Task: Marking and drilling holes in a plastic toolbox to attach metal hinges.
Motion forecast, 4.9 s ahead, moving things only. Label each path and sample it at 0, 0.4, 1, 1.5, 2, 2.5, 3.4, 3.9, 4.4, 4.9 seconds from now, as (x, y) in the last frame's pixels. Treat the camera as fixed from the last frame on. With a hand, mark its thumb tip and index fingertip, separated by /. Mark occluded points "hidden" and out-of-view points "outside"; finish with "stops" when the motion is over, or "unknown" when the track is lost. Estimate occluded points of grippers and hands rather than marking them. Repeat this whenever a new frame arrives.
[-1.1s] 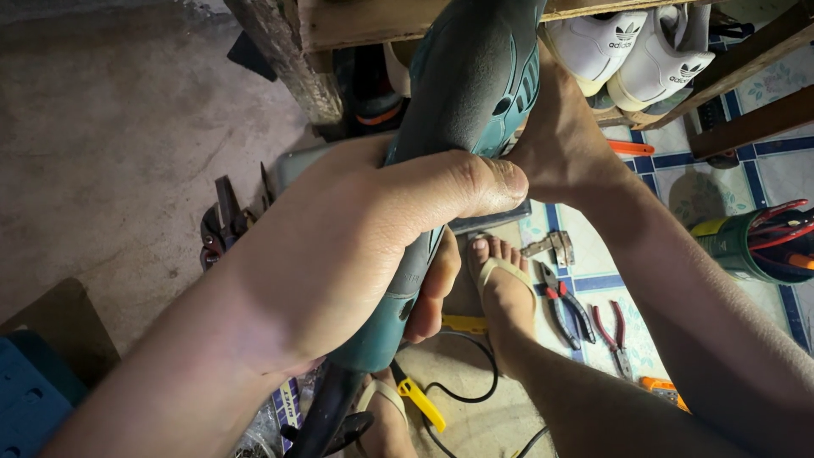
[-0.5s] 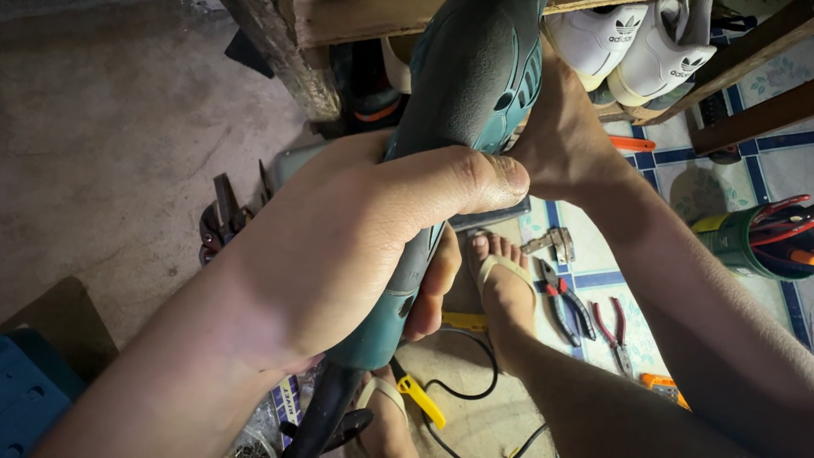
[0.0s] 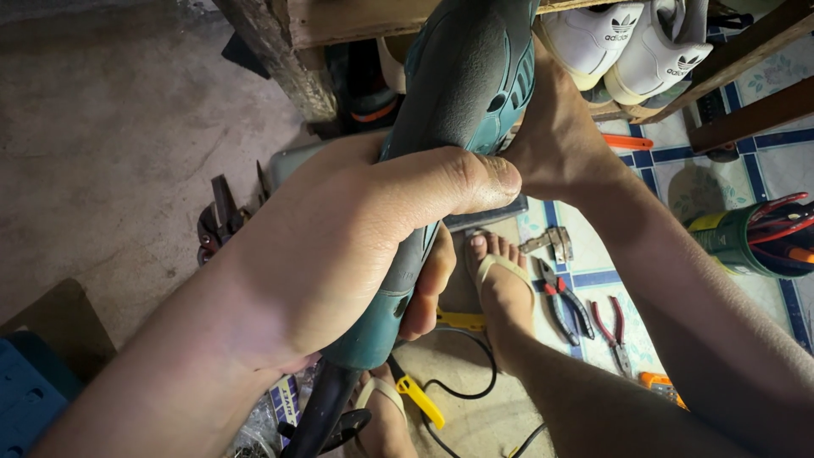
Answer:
teal and black electric drill: (441, 140) (458, 136) (462, 119) (441, 92) (432, 87) (439, 99) (455, 84) (448, 81) (457, 75) (449, 79)
left hand: (489, 177)/(476, 236) (518, 181)/(493, 231) (491, 154)/(474, 195) (417, 140)/(425, 165) (400, 130)/(414, 165) (411, 144)/(415, 167) (417, 115)/(438, 159) (412, 118)/(418, 158) (422, 103)/(430, 149) (414, 105)/(424, 146)
right hand: (445, 168)/(470, 44) (458, 164)/(482, 58) (482, 224)/(513, 129) (487, 227)/(520, 145) (487, 230)/(511, 147) (495, 218)/(507, 155) (493, 216)/(506, 146) (490, 217)/(504, 146) stops

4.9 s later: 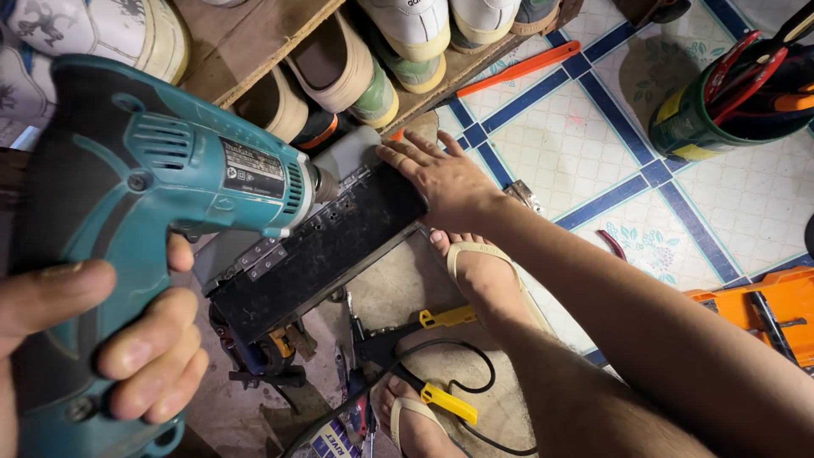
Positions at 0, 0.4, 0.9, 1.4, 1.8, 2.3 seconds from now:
left hand: (93, 266)/(189, 258) (105, 264)/(189, 260) (108, 273)/(191, 266) (97, 275)/(185, 266) (105, 280)/(190, 266) (101, 264)/(199, 252)

